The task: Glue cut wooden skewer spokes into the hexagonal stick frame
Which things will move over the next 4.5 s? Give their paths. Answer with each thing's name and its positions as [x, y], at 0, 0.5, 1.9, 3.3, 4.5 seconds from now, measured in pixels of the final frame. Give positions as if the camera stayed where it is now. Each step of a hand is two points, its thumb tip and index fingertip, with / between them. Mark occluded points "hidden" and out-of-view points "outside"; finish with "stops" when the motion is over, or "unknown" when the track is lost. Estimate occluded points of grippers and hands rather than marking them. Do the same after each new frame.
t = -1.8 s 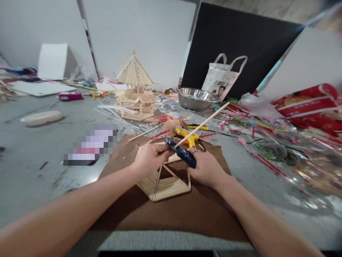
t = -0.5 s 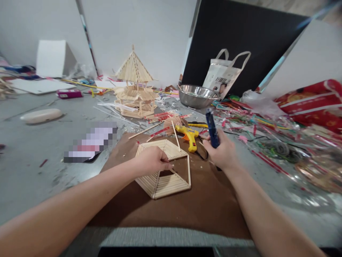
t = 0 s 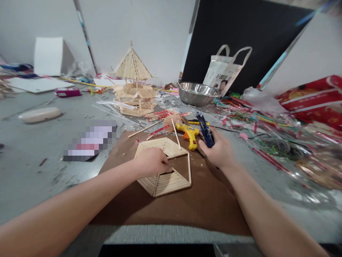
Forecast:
blue cutting pliers: [206, 131] [203, 133] [223, 139] [224, 143] [224, 143]
yellow hot glue gun: [189, 133] [189, 133] [189, 133] [195, 125] [213, 118]
left hand: [173, 168]/[167, 170] [173, 170]/[166, 171] [166, 170]/[166, 173] [169, 149]/[168, 150] [141, 131]/[140, 135]
right hand: [201, 140]/[204, 128] [200, 141]/[203, 129] [215, 140]/[232, 140] [201, 134]/[205, 127] [210, 130]/[211, 126]

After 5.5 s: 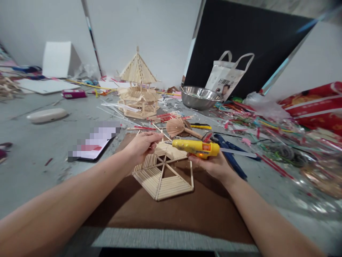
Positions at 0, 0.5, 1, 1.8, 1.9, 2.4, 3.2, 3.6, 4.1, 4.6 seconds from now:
yellow hot glue gun: [199, 148] [198, 149] [197, 150] [199, 149] [200, 148] [204, 143] [204, 143] [202, 144] [207, 136] [204, 137]
short cut skewer piece: [161, 139] [161, 142] [161, 142] [162, 141] [162, 142] [169, 141] [169, 140] [168, 139] [168, 164] [171, 171]
left hand: [164, 135]/[159, 139] [165, 136]/[159, 141] [165, 136]/[159, 141] [166, 137]/[160, 142] [167, 138]/[161, 142] [171, 143]/[167, 147] [171, 144]/[168, 147] [170, 142]/[167, 146] [172, 160]/[169, 163] [172, 171]/[170, 173]

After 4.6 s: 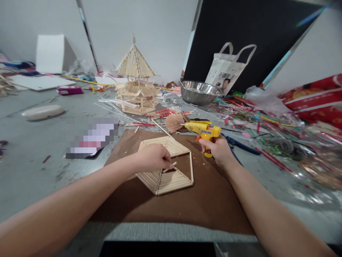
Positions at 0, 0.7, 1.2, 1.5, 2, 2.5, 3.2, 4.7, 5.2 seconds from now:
short cut skewer piece: [171, 166] [171, 167] [172, 169] [171, 169] [170, 170] [170, 170] [170, 171] stops

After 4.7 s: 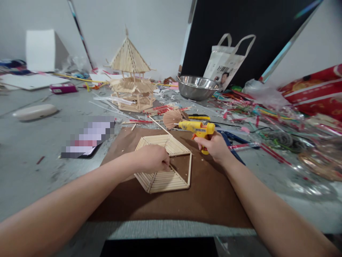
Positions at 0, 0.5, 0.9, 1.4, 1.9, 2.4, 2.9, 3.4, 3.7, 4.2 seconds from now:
yellow hot glue gun: [199, 128] [199, 128] [199, 128] [199, 128] [199, 128] [199, 128] [201, 127] [202, 124] [202, 122] [187, 125]
left hand: [168, 169]/[166, 170] [168, 168]/[166, 170] [168, 169]/[165, 170] [169, 169]/[166, 169] [170, 167]/[163, 169] [170, 154]/[161, 159] [141, 128]/[141, 131] [131, 128]/[126, 130] [135, 128]/[128, 130] [136, 127]/[132, 126]
right hand: [195, 138]/[195, 137] [196, 138]/[195, 137] [196, 138]/[195, 137] [196, 138]/[195, 138] [195, 138]/[195, 138] [196, 138]/[196, 137] [197, 137]/[196, 134] [198, 132]/[199, 131] [199, 136]/[200, 129] [191, 131]/[189, 128]

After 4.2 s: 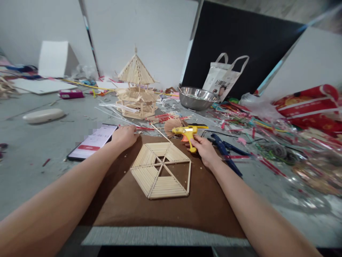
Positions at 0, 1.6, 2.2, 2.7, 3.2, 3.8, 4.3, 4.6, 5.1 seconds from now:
blue cutting pliers: [224, 148] [239, 129] [246, 125] [227, 132] [226, 132] [221, 135] [232, 138] [243, 136] [216, 135]
long wooden skewer: [161, 133] [157, 130] [160, 110] [152, 94] [136, 100] [184, 110] [183, 119] [183, 123] [185, 125]
red and clear plastic wrapper: [143, 129] hidden hidden [144, 147] [142, 131] hidden hidden hidden hidden
left hand: [138, 134]/[135, 133] [150, 135]/[151, 135] [155, 116]/[153, 119] [147, 101]/[144, 104] [124, 94]/[127, 94] [183, 119]/[180, 128] [186, 131]/[181, 138] [183, 129]/[180, 135] [179, 132]/[177, 138]
right hand: [191, 140]/[189, 137] [232, 132]/[237, 128] [241, 137]/[243, 130] [226, 137]/[220, 132] [225, 137]/[221, 133] [220, 139]/[210, 135] [228, 142]/[220, 131] [237, 136]/[229, 129] [205, 142]/[210, 131]

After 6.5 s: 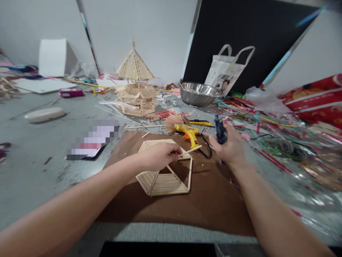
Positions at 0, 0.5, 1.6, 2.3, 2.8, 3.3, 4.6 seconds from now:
blue cutting pliers: [220, 131] [205, 147] [220, 132] [217, 134] stops
long wooden skewer: [188, 151] [186, 150] [188, 163] [188, 171] stops
left hand: [178, 155]/[180, 158] [179, 152]/[176, 156] [175, 169]/[173, 169] [173, 173]/[173, 171] [174, 174]/[170, 171] [171, 174]/[168, 173] [173, 173]/[170, 171]
right hand: [211, 137]/[216, 129] [198, 153]/[194, 144] [208, 138]/[213, 128] [207, 140]/[211, 130] stops

